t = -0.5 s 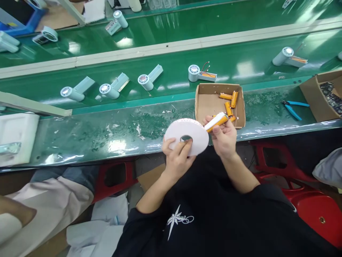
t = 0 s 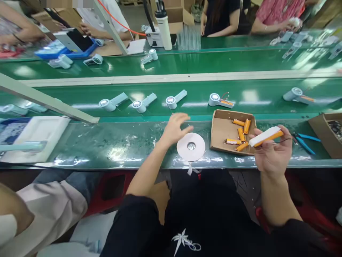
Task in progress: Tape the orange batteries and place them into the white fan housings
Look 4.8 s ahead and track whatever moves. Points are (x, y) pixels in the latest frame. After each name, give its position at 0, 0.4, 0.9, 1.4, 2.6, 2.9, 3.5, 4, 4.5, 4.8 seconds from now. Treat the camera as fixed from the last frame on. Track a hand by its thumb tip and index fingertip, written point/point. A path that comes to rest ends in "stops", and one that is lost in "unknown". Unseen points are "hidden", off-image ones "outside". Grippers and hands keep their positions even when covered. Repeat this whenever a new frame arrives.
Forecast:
white tape roll: (191, 146) (191, 146) (191, 146) (191, 146) (191, 147) (194, 154) (204, 163) (200, 156) (200, 148) (194, 162)
orange battery: (267, 137) (173, 80) (188, 99) (189, 102) (210, 113) stops
orange battery: (241, 133) (241, 133) (241, 133) (241, 133) (240, 129) (236, 122) (226, 145) (226, 151) (233, 141) (284, 131)
white fan housing: (175, 100) (183, 102) (186, 102) (187, 103) (202, 111) stops
left hand: (191, 125)/(189, 117) (183, 106)/(184, 105) (186, 97)/(187, 100) (186, 95)/(188, 96) (194, 163)/(193, 152) (193, 170)/(196, 159) (199, 177)/(206, 168) (191, 167)/(205, 160) (197, 163)/(207, 153) (188, 176)/(198, 165)
right hand: (262, 138)/(276, 125) (230, 112)/(243, 91) (192, 105)/(190, 99) (193, 107)/(190, 104) (236, 131)/(239, 128) (237, 130)/(240, 121) (231, 156)/(230, 161) (231, 160)/(224, 143) (225, 152)/(223, 136) (263, 141)/(275, 128)

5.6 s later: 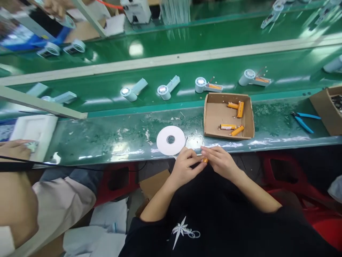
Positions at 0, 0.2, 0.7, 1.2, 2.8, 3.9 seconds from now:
orange battery: (205, 161) (202, 152) (202, 155) (206, 165) (191, 78) (207, 81)
white fan housing: (168, 89) (168, 89) (168, 89) (168, 89) (190, 89) (199, 88)
left hand: (203, 159)/(205, 158) (198, 152)/(202, 150) (194, 152)/(198, 155) (199, 143)/(202, 140) (189, 93)/(193, 92) (196, 92)/(199, 92)
right hand: (207, 155)/(196, 151) (205, 154)/(198, 148) (205, 156)/(198, 155) (199, 173)/(197, 164) (193, 86)/(190, 76) (207, 88)/(206, 81)

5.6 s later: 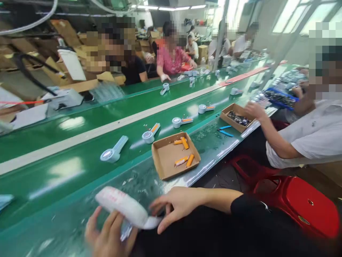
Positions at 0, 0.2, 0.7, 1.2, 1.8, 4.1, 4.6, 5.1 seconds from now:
white tape roll: (123, 207) (112, 206) (116, 207) (122, 200) (150, 195) (128, 203) stops
orange battery: (185, 143) (185, 143) (180, 143) (175, 143) (169, 183) (177, 201) (178, 207) (179, 213)
left hand: (132, 221)/(125, 211) (136, 207)/(120, 202) (136, 208)/(124, 204) (135, 208)/(128, 201) (145, 212)/(152, 197) unknown
right hand: (158, 238)/(147, 217) (178, 238)/(179, 234) (178, 144)/(178, 143) (174, 141)/(168, 138) (165, 186)/(161, 173) (170, 219)/(175, 194) unknown

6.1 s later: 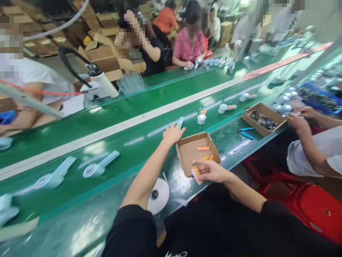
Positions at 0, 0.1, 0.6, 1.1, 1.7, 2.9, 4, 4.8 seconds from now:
white tape roll: (157, 195) (157, 195) hidden hidden hidden (152, 205) (154, 180) (171, 186)
orange battery: (197, 173) (194, 169) (187, 125) (187, 128) (189, 130) (187, 121) stops
orange battery: (203, 148) (203, 148) (203, 148) (203, 148) (203, 148) (203, 148) (196, 148) (176, 172)
white fan housing: (178, 125) (177, 126) (183, 133) (183, 132) (186, 129) stops
left hand: (181, 131)/(178, 129) (182, 132)/(178, 129) (178, 134)/(180, 136) (181, 129)/(182, 131) (182, 125)/(183, 127) (148, 216)/(150, 196) (160, 192)/(158, 182) (162, 200)/(174, 189)
right hand: (195, 183)/(187, 165) (196, 177)/(189, 159) (187, 132)/(186, 123) (189, 134)/(185, 127) (191, 133)/(188, 131) (205, 169)/(207, 171) (195, 149)/(193, 146) (180, 174)/(175, 165)

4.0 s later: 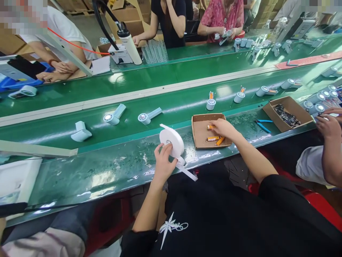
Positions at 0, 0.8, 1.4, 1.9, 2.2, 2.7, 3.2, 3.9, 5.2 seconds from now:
white tape roll: (172, 142) (185, 151) (191, 150) (171, 148) (172, 151) (172, 151) (172, 151) (172, 151) (178, 150)
orange battery: (212, 127) (194, 137) (206, 132) (202, 118) (200, 109) (173, 104) (171, 112) (189, 108) (189, 108)
orange battery: (220, 141) (220, 141) (220, 141) (220, 141) (220, 141) (220, 141) (220, 141) (219, 142) (199, 139)
white fan housing: (149, 116) (149, 116) (149, 116) (149, 116) (160, 108) (166, 113) (164, 112) (184, 108) (184, 108)
left hand: (173, 156)/(173, 146) (175, 161)/(187, 154) (190, 161)/(196, 153) (170, 153)/(174, 145) (172, 115)/(169, 110) (167, 116)/(168, 116) (168, 109)/(171, 109) (176, 130)/(176, 122) (179, 164)/(180, 153)
right hand: (211, 128)/(209, 125) (198, 140)/(194, 133) (207, 132)/(211, 126) unknown

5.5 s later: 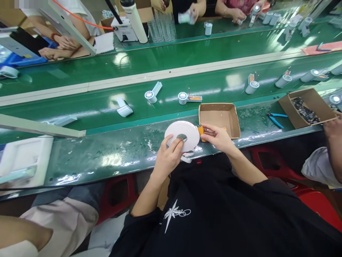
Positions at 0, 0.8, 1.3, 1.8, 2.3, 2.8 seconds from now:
white tape roll: (182, 136) (178, 142) stops
orange battery: (201, 133) (269, 99) (215, 119) (168, 92) (168, 98) (172, 98)
white fan housing: (153, 93) (153, 93) (159, 91) (161, 97) (159, 95) (162, 95)
left hand: (180, 150)/(186, 141) (177, 149)/(179, 140) (168, 100)/(166, 97) (167, 96)/(169, 96) (169, 94)/(172, 95) (164, 95)/(162, 90)
right hand: (198, 136)/(198, 126) (259, 100)/(270, 93) (216, 123)/(220, 112) (171, 97)/(169, 92) (173, 103)/(173, 100) (181, 101)/(178, 98)

